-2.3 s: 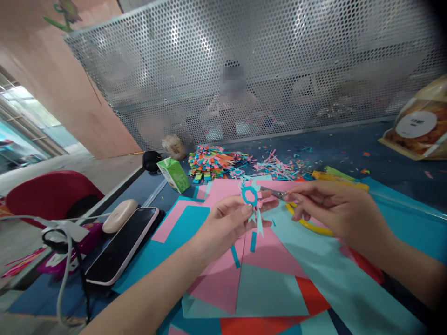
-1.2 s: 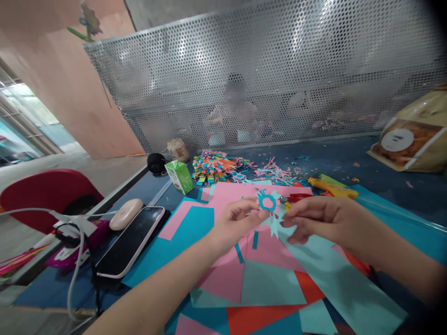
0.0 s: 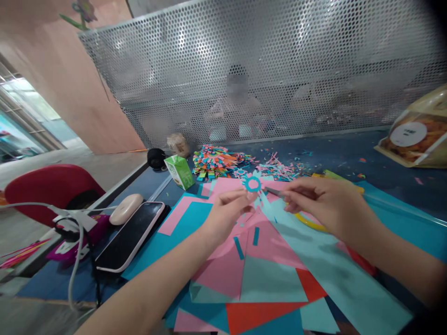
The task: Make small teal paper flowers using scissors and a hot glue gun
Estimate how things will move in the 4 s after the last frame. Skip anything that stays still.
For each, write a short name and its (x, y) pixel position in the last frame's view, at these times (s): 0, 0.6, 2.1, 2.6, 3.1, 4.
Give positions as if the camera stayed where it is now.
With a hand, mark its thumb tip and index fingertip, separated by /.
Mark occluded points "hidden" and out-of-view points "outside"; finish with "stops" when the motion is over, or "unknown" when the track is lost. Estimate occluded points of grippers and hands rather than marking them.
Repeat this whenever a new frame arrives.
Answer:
teal paper flower: (254, 186) (246, 180) (252, 183) stops
left hand: (258, 194)/(257, 205) (252, 189)/(259, 190) (253, 190)/(250, 202) (257, 191)/(251, 206) (253, 190)/(252, 199) (255, 192)/(253, 202)
right hand: (283, 191)/(283, 198) (303, 168)/(306, 183) unknown

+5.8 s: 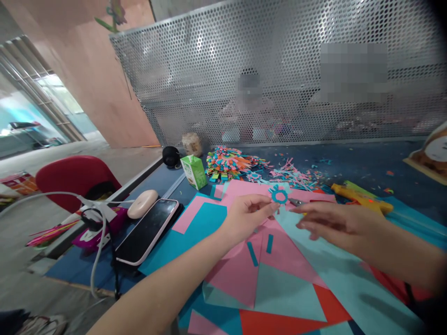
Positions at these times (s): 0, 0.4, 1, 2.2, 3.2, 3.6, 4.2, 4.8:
teal paper flower: (280, 196) (285, 205) (291, 212) (292, 214) stops
left hand: (285, 205)/(279, 214) (292, 216)/(282, 226) (285, 212)/(286, 209) (285, 216)/(290, 217) (283, 210)/(284, 195) (288, 214)/(283, 198) (282, 207)/(283, 199) (290, 215)/(286, 203)
right hand: (306, 224)/(291, 213) (288, 209)/(293, 218) (294, 216)/(297, 221) (294, 217)/(300, 223) (293, 218)/(301, 226) (292, 220)/(302, 229) stops

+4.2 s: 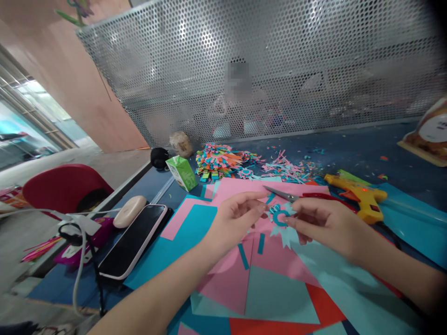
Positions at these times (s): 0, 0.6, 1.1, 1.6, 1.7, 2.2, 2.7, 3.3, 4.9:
teal paper flower: (281, 218) (280, 217) (283, 210) (282, 212) (283, 210) (284, 201) (282, 199) (284, 201) (287, 199)
left hand: (269, 207)/(271, 198) (278, 216)/(275, 201) (273, 209)/(274, 198) (275, 216)/(274, 197) (272, 215)/(273, 196) (262, 201)/(259, 195) (250, 231)/(262, 227) (249, 232)/(265, 229) unknown
right hand: (282, 220)/(292, 226) (280, 221)/(292, 226) (285, 213)/(294, 221) (282, 215)/(290, 223) (283, 212)/(291, 221) (286, 203)/(299, 212) (294, 203)/(289, 205) (293, 203)/(289, 204) (297, 201)/(297, 203)

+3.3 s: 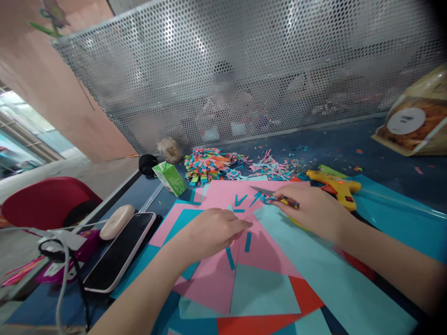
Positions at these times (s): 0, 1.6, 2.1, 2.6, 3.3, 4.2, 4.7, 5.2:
right hand: (276, 200)/(273, 201) (279, 199)/(280, 201) (279, 198)/(280, 200) (278, 200)/(280, 203) (279, 200)/(278, 203) (278, 199)/(279, 203) (278, 200)/(280, 203) (272, 205)/(278, 209)

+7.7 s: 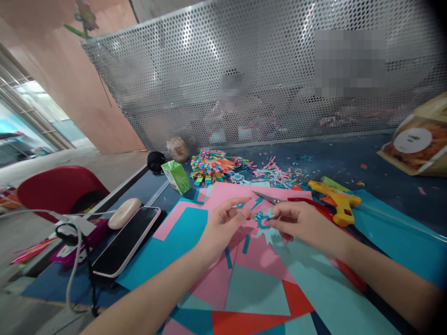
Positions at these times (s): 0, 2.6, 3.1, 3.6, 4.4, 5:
teal paper flower: (264, 222) (265, 256) stops
yellow hot glue gun: (340, 199) hidden hidden (339, 189) (309, 168) (290, 175)
left hand: (251, 211)/(250, 199) (238, 208)/(247, 188) (241, 210)/(247, 184) (247, 213)/(247, 184) (243, 199)/(240, 195) (242, 198)/(237, 197)
right hand: (264, 223)/(273, 229) (303, 188)/(314, 202) unknown

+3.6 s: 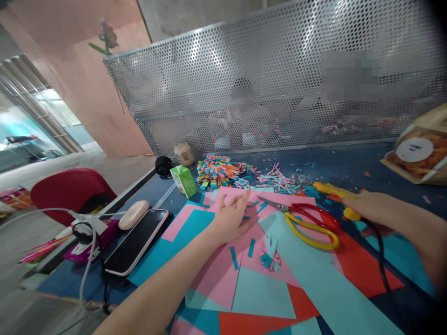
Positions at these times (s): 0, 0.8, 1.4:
yellow hot glue gun: (342, 195) (314, 174) (297, 181)
left hand: (252, 217)/(252, 189) (248, 203)/(245, 200) (248, 202)/(243, 201)
right hand: (337, 192)/(348, 204) (308, 191)/(327, 185) (299, 201)/(310, 187)

